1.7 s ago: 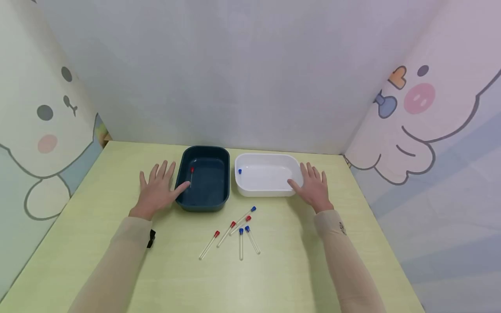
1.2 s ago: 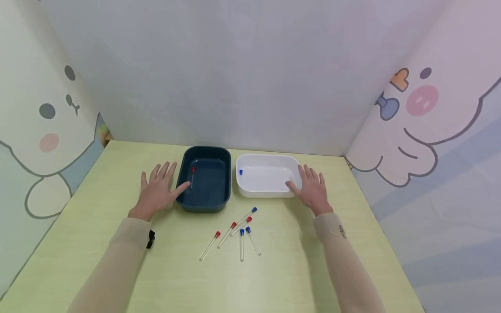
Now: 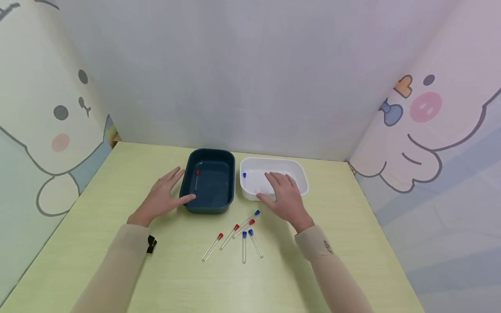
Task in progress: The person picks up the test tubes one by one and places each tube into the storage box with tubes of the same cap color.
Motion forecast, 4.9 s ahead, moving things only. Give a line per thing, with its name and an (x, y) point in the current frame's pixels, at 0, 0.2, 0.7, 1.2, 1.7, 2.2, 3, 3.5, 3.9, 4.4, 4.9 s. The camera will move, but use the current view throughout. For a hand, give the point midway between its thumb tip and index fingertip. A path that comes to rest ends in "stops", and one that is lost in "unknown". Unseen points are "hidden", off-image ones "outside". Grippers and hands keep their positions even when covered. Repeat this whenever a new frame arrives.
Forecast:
red-capped test tube: (213, 247) (213, 247) (213, 247) (213, 247) (213, 247) (211, 249) (202, 253) (205, 238) (212, 224) (220, 204) (223, 189)
right hand: (262, 186) (253, 192) (234, 209) (223, 228) (215, 245) (209, 252) (197, 255) (200, 240) (206, 226) (215, 205) (218, 191)

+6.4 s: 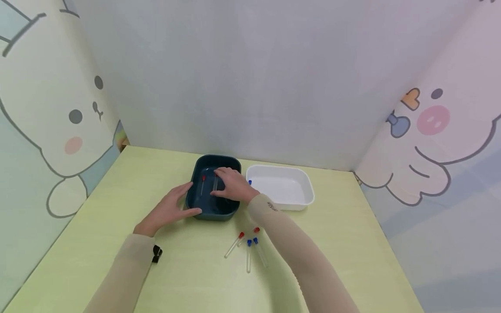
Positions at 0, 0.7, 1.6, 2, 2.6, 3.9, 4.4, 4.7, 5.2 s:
red-capped test tube: (215, 183) (207, 186) stops
right hand: (210, 183) (203, 185) (201, 187) (204, 182) (215, 181) (245, 206) (243, 226) (241, 235) (238, 241)

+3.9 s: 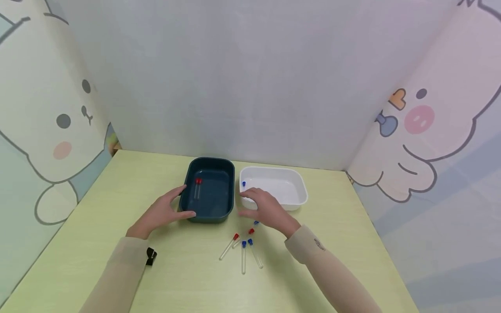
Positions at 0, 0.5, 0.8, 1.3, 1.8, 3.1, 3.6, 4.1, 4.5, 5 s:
red-capped test tube: (229, 247) (229, 247) (229, 247) (229, 247) (222, 252) (219, 255) (219, 251) (219, 240) (219, 220) (220, 194)
right hand: (239, 207) (237, 227) (235, 236) (232, 243) (221, 250) (218, 261) (217, 256) (217, 244) (218, 223) (219, 196)

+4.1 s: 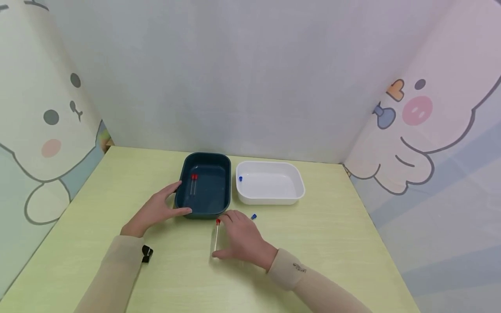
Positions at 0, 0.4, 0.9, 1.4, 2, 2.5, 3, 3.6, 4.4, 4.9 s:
red-capped test tube: (216, 237) (216, 217) (217, 190) (213, 182) (206, 179) (201, 180) (201, 183) stops
right hand: (214, 241) (214, 219) (215, 193) (211, 183) (204, 181) (199, 182) (197, 184) (195, 185) (218, 178) (235, 186)

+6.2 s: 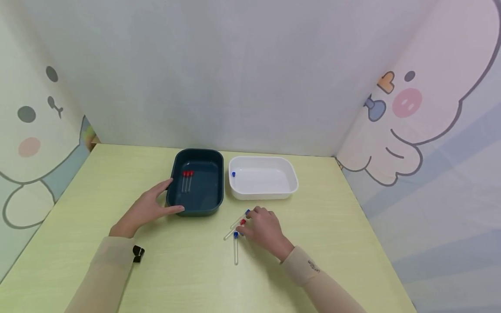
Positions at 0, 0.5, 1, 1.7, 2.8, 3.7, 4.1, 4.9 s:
red-capped test tube: (234, 230) (227, 235) (216, 246) (209, 254) (210, 250) (208, 242) (209, 230) (209, 184)
right hand: (242, 228) (233, 239) (222, 249) (211, 256) (206, 256) (205, 248) (206, 233) (207, 184)

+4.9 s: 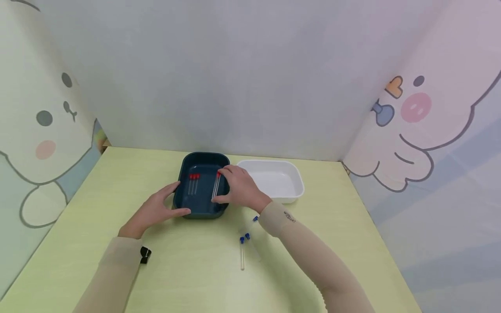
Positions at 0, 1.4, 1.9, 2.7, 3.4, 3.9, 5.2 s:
red-capped test tube: (216, 187) (200, 181) stops
right hand: (214, 187) (198, 182) (198, 183) (196, 186) (202, 180) (221, 169) (253, 198)

